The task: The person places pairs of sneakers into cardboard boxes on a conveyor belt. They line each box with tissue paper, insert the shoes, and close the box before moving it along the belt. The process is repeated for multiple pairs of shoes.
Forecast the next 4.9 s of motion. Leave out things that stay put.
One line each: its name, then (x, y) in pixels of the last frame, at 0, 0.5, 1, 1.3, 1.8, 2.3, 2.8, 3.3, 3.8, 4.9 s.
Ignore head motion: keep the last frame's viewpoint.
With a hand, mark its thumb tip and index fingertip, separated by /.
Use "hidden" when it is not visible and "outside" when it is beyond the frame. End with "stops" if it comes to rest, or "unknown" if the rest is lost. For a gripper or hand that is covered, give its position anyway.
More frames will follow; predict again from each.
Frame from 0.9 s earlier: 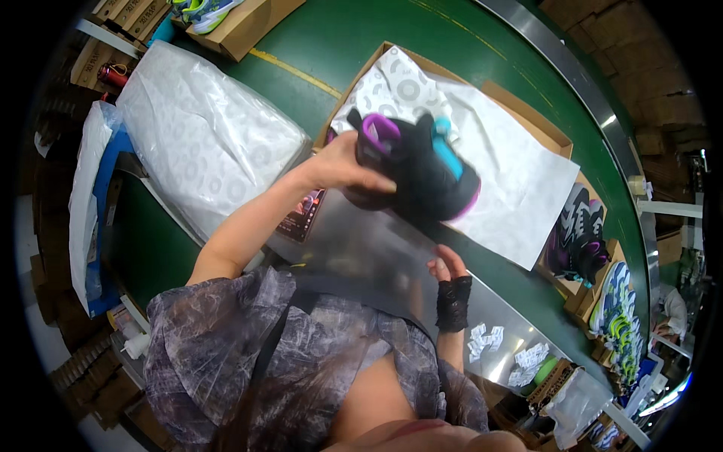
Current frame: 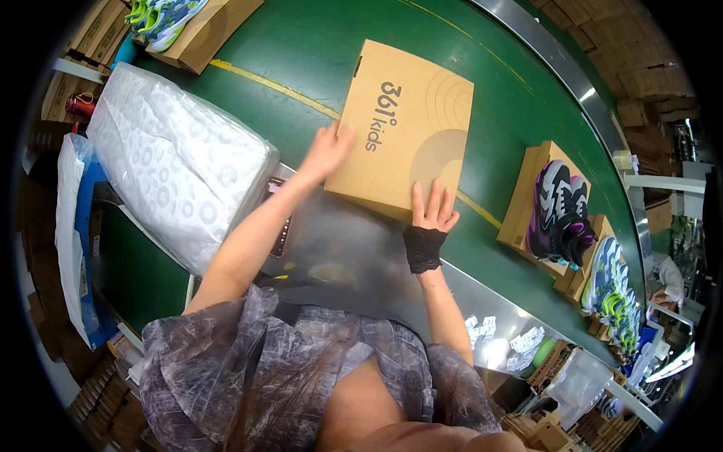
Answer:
brown 361° kids shoebox: (401, 130) (410, 143) (262, 139) (116, 228) (114, 316) stops
brown 361° kids shoebox: (537, 206) (537, 206) (537, 206) (537, 206) (537, 206) (537, 206) (540, 217) (458, 223) (490, 266) (490, 266)
black and purple sneaker: (550, 211) (550, 211) (550, 211) (550, 211) (550, 225) (388, 311) stops
black and purple sneaker: (577, 217) (577, 217) (577, 217) (577, 217) (573, 232) (412, 288) (410, 279) stops
small white desiccant packet: hidden hidden hidden hidden hidden hidden hidden hidden (486, 336) (549, 293)
left hand: (348, 126)/(345, 123) (352, 99)/(376, 117) (160, 139)/(203, 121) (105, 280)/(112, 249) (168, 233)/(178, 220) (458, 281)/(453, 254) (463, 280)/(453, 245) (426, 244)/(417, 223) (209, 184)/(201, 174) (550, 282)/(562, 233)
right hand: (429, 219)/(425, 185) (469, 219)/(473, 177) outside (449, 279)/(461, 259) (546, 249)/(562, 233) (423, 338)/(424, 325) (515, 249)/(537, 227) (498, 311)/(499, 310) (484, 325)/(485, 321) (566, 262)/(579, 265)

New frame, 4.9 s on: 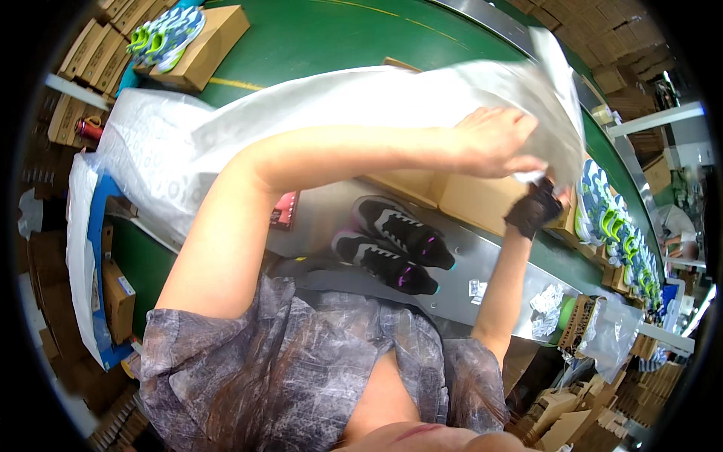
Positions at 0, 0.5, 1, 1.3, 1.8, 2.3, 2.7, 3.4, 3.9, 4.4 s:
black and purple sneaker: (382, 262) (382, 262) (382, 262) (382, 262) (381, 261) (459, 126) hidden hidden hidden hidden
black and purple sneaker: (403, 232) (403, 232) (403, 232) (403, 232) (403, 232) (403, 232) (403, 232) (412, 234) (428, 113) (435, 137)
white patterned tissue sheet: (395, 102) (518, 140) (507, 145) (471, 124) (440, 137) (432, 108) (467, 104) (472, 124) (472, 124) (478, 139)
small white desiccant packet: (529, 176) (398, 132) (398, 132) (398, 132) hidden hidden hidden hidden hidden hidden
left hand: (527, 170)/(522, 128) (417, 91)/(395, 100) (397, 67)/(397, 71) (349, 76)/(347, 70) (343, 140)/(344, 136) (341, 132)/(341, 121) (418, 135)/(418, 131) (392, 235)/(412, 197) (419, 124)/(409, 110) (427, 132)/(421, 144)
right hand: (549, 174)/(566, 177) (562, 264)/(570, 271) (544, 284)/(556, 276) (549, 273)/(544, 268) (403, 293)/(406, 286) (456, 156)/(457, 153) (413, 163)/(426, 156) (451, 244)/(447, 240) (440, 231)/(452, 203) (468, 208)/(469, 203)

